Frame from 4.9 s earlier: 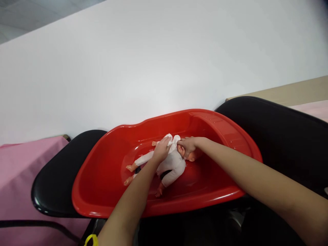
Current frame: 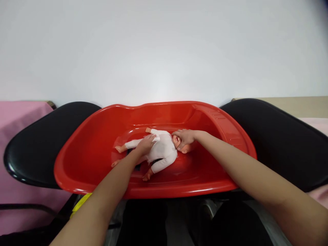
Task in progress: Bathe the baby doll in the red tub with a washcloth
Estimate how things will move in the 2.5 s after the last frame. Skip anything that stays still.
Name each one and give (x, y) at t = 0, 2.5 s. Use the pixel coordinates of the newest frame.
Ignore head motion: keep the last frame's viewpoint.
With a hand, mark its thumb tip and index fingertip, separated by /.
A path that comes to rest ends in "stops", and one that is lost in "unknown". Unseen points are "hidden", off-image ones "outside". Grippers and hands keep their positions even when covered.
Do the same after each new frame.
white washcloth: (155, 139) (122, 145)
left hand: (155, 141)/(156, 137) (138, 141)/(133, 142)

